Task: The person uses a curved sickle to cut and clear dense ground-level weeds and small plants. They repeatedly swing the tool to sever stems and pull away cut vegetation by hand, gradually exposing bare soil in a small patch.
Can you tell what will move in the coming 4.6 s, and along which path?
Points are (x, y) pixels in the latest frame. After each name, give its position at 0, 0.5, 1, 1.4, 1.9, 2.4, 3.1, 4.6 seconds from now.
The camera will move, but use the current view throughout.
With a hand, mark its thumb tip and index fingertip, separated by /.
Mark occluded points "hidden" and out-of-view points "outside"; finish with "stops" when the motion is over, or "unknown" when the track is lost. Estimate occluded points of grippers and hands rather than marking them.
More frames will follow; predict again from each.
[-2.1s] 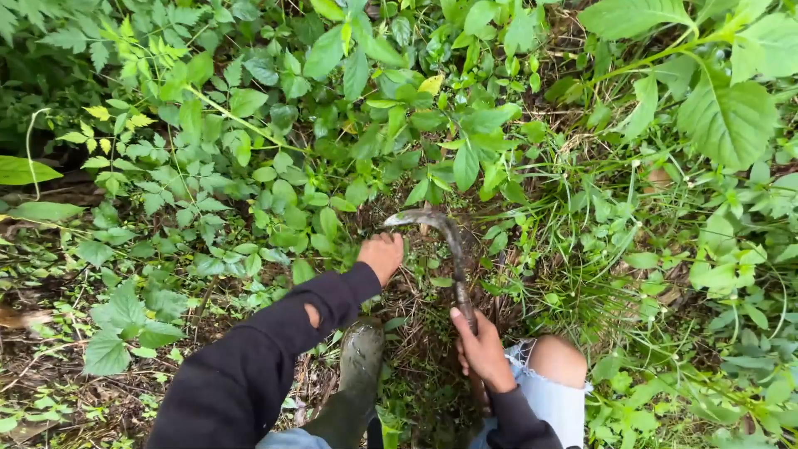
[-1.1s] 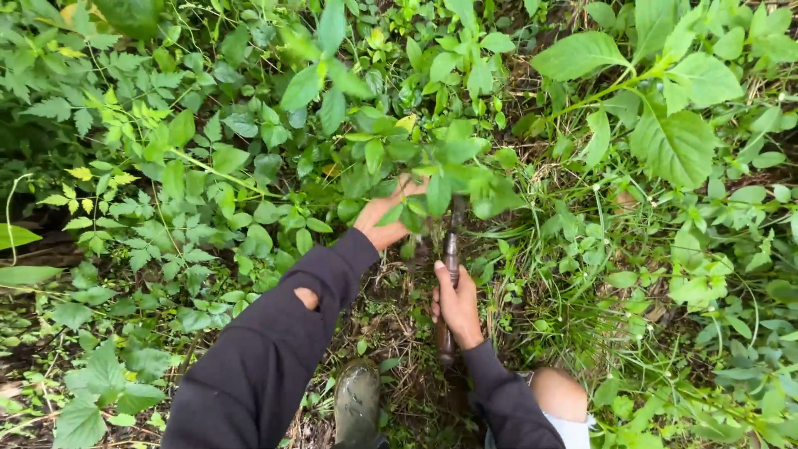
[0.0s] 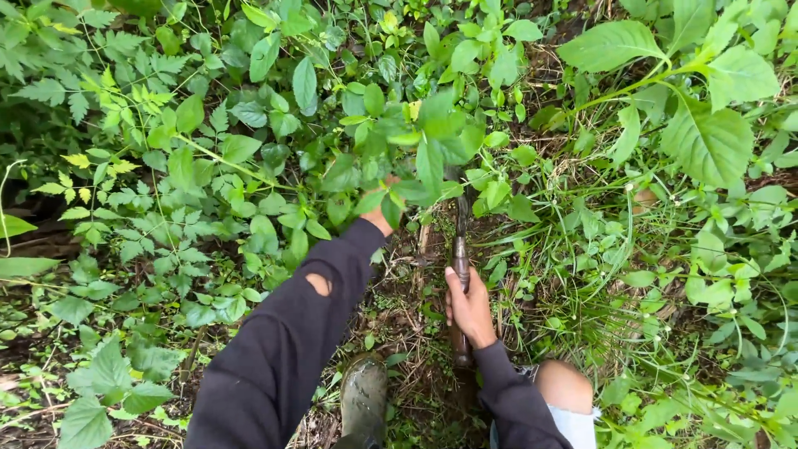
curved sickle with wooden handle: (460, 239) (444, 278) (436, 208) (431, 218) (436, 246) (431, 239) (438, 273) (417, 259)
bunch of leafy green weeds: (380, 156) (363, 150) (374, 143) (306, 164) (302, 152) (301, 197) (281, 179) (283, 193)
left hand: (410, 202)/(407, 176) (369, 196)/(374, 187) (393, 197)/(395, 198) (375, 190)/(375, 187) (377, 199)/(380, 201) (367, 230)/(379, 212) (334, 211)/(333, 215) (344, 208)/(352, 219)
right hand: (450, 272)/(449, 284) (439, 306)/(439, 321) (427, 242)/(435, 250) (422, 253)/(431, 266) (426, 286)/(429, 295) (422, 276)/(423, 281) (433, 303)/(438, 317) (410, 298)/(417, 301)

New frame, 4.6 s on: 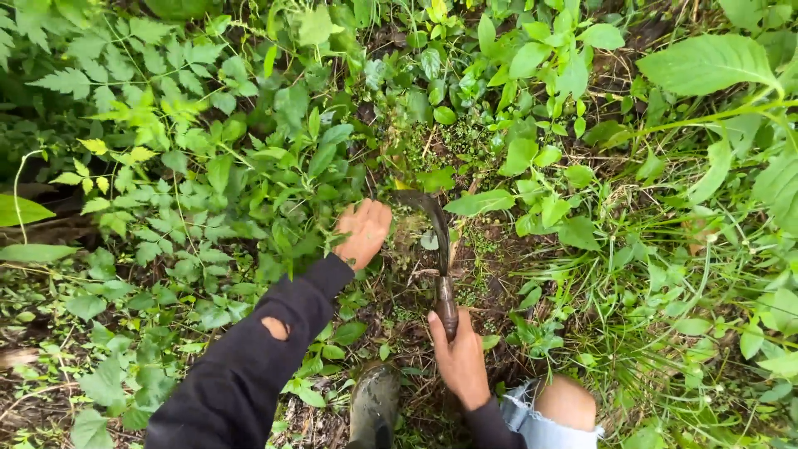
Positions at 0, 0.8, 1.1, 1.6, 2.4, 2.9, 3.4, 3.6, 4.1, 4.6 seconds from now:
curved sickle with wooden handle: (444, 277) (453, 290) (457, 251) (492, 271) (454, 227) (452, 280) (446, 296) (444, 326) (437, 330) (443, 318)
bunch of leafy green weeds: (305, 187) (296, 198) (304, 192) (318, 195) (316, 164) (318, 212) (306, 218) (297, 214) (290, 209) (288, 216)
left hand: (370, 212)/(377, 224) (354, 246)/(358, 253) (360, 253)/(368, 249) (375, 254)/(386, 250) (390, 192)/(389, 189) (379, 265)/(377, 274) (363, 264)/(369, 247) (351, 261)/(364, 237) (331, 266)/(353, 264) (328, 273)/(343, 275)
right hand: (433, 321)/(440, 322) (444, 327)/(444, 331) (445, 294)/(448, 298) (473, 309)/(476, 315) (443, 269)/(451, 275) (442, 317)/(445, 328) (432, 336)/(437, 345) (429, 360)/(435, 376) (417, 367)/(419, 380) (422, 357)/(424, 367)

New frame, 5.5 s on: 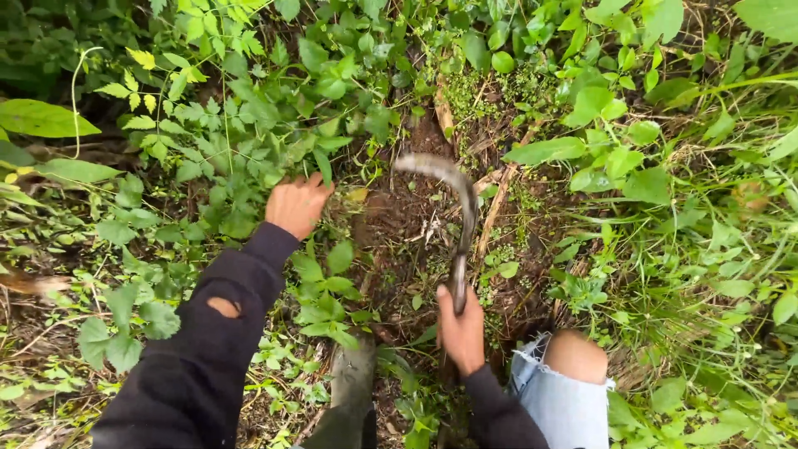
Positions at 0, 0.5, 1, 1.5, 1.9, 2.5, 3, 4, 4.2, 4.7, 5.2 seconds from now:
curved sickle with wooden handle: (460, 256) (453, 254) (437, 244) (421, 254) (460, 280) (427, 210) (444, 194) (430, 232) (439, 273) (413, 269) (426, 265)
bunch of leafy green weeds: (293, 137) (298, 168) (308, 167) (307, 143) (294, 122) (339, 129) (333, 124) (310, 152) (287, 161) stops
left hand: (316, 198)/(325, 195) (336, 257)/(349, 214) (353, 233)/(363, 216) (341, 209)/(352, 204) (310, 172)/(327, 169) (378, 185)/(408, 164) (378, 165)/(380, 156) (347, 217)/(361, 203) (327, 223)/(339, 213) (315, 215)/(318, 221) (322, 211)/(324, 213)
right hand: (437, 291)/(439, 302) (434, 288)/(438, 303) (427, 281)/(432, 293) (418, 296)/(423, 304) (449, 323)/(451, 327) (418, 244)/(426, 255) (441, 236)/(442, 232) (426, 275)/(426, 282) (432, 310)/(433, 317) (404, 302)/(411, 316) (416, 298)/(418, 318)

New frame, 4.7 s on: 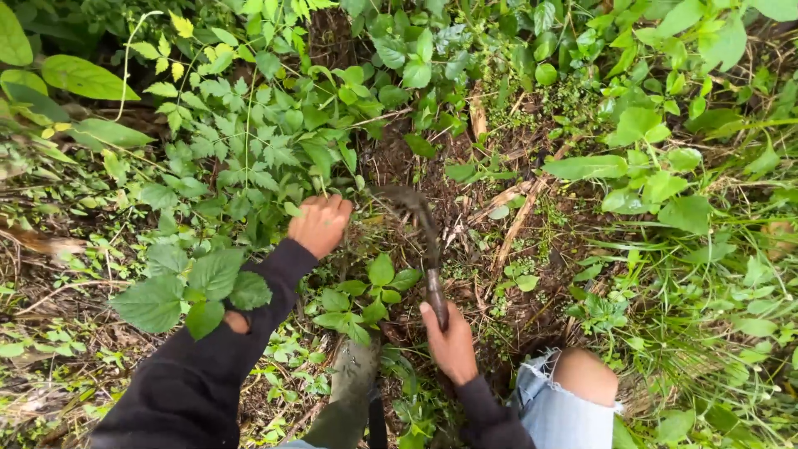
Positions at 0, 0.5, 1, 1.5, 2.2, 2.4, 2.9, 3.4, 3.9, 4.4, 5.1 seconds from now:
curved sickle with wooden handle: (433, 271) (447, 269) (464, 190) (448, 202) (470, 94) (481, 131) (476, 203) (495, 169) (503, 203) (453, 255) (480, 269)
bunch of leafy green weeds: (312, 150) (315, 146) (351, 159) (332, 95) (330, 96) (331, 93) (321, 102) (335, 109) (341, 115) (341, 117) (305, 133)
left hand: (339, 206)/(341, 212) (347, 203)/(348, 206) (417, 208)/(438, 194) (368, 147)/(374, 124) (366, 141)/(367, 134) (367, 142)/(369, 136) (353, 152)/(355, 148) (370, 160)/(374, 154) (373, 169)/(380, 158) (382, 174)/(410, 157) (341, 206)/(346, 199)
right hand: (421, 303)/(426, 319) (434, 301)/(433, 321) (455, 228)/(459, 233) (436, 244)/(446, 255) (460, 139)/(465, 150) (462, 173)/(464, 183) (454, 234)/(455, 245) (471, 220)/(479, 230) (476, 248)/(479, 259) (440, 304)/(444, 303) (461, 307)/(460, 316)

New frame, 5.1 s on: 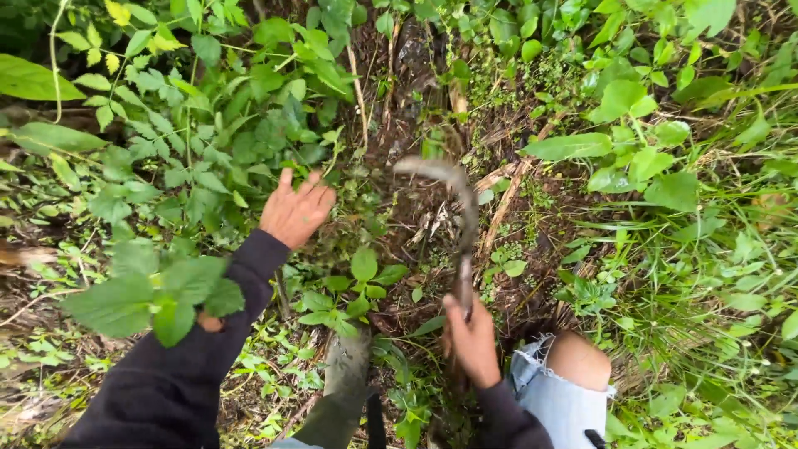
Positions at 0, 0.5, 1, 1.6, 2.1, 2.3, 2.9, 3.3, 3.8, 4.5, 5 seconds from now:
curved sickle with wooden handle: (465, 258) (457, 244) (426, 281) (498, 172) (487, 168) (497, 214) (476, 240) (449, 240) (441, 260) (712, 346) (622, 291)
bunch of leafy green weeds: (274, 125) (285, 124) (285, 120) (327, 120) (328, 102) (329, 104) (293, 131) (283, 139) (286, 164) (651, 134) (483, 156)
left hand: (319, 200)/(324, 192) (333, 195)/(337, 193) (338, 194)/(342, 192) (399, 171)/(408, 166) (394, 176)/(416, 146) (386, 163)/(399, 150) (343, 195)/(343, 194) (332, 217)/(339, 198) (344, 223)/(350, 211) (715, 221)/(695, 226) (465, 237)/(535, 211)
right hand: (447, 298)/(446, 307) (440, 290)/(440, 294) (422, 335)/(427, 339) (482, 225)/(489, 225) (475, 225)/(484, 223) (478, 263)/(487, 264) (454, 288)/(454, 291) (442, 287)/(445, 287) (440, 310)/(442, 313) (653, 411)/(659, 417) (596, 348)/(607, 354)

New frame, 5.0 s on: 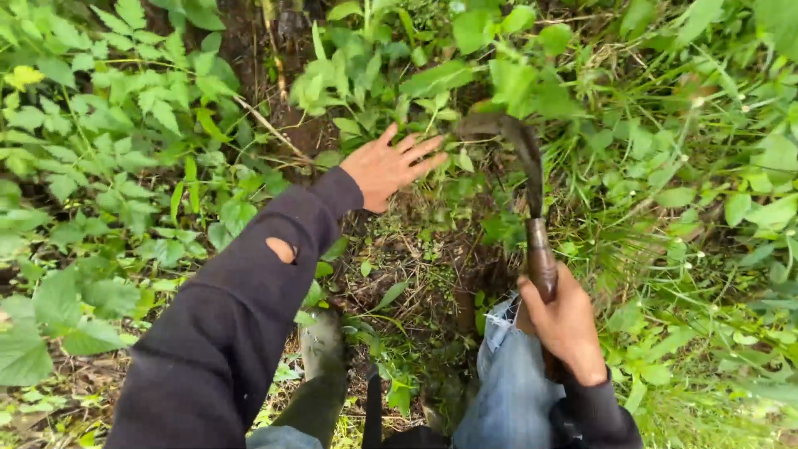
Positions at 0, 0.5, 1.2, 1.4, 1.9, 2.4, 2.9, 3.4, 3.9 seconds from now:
curved sickle with wooden handle: (536, 221) (527, 242) (356, 285) (356, 285) (346, 293) (368, 287) (326, 301) (297, 297) (336, 317)
small broad-leaved weed clump: (295, 276) (295, 276) (243, 270) (236, 259) (231, 253) (229, 258) (226, 270) (238, 235) (217, 264)
left hand: (382, 204)/(439, 160) (307, 199)/(353, 185) (295, 265)/(293, 272) (297, 259)/(298, 267) (287, 255)/(292, 259) (290, 278)/(282, 254) (278, 289)/(281, 262) (282, 279)/(283, 284) (257, 287)/(265, 277)
right hand: (519, 283)/(534, 287) (500, 304)/(521, 311) (359, 329)/(367, 332) (359, 327)/(370, 329) (343, 329)/(351, 335) (362, 332)/(371, 340) (329, 340)/(335, 345) (294, 335)/(306, 341) (332, 356)/(339, 361)

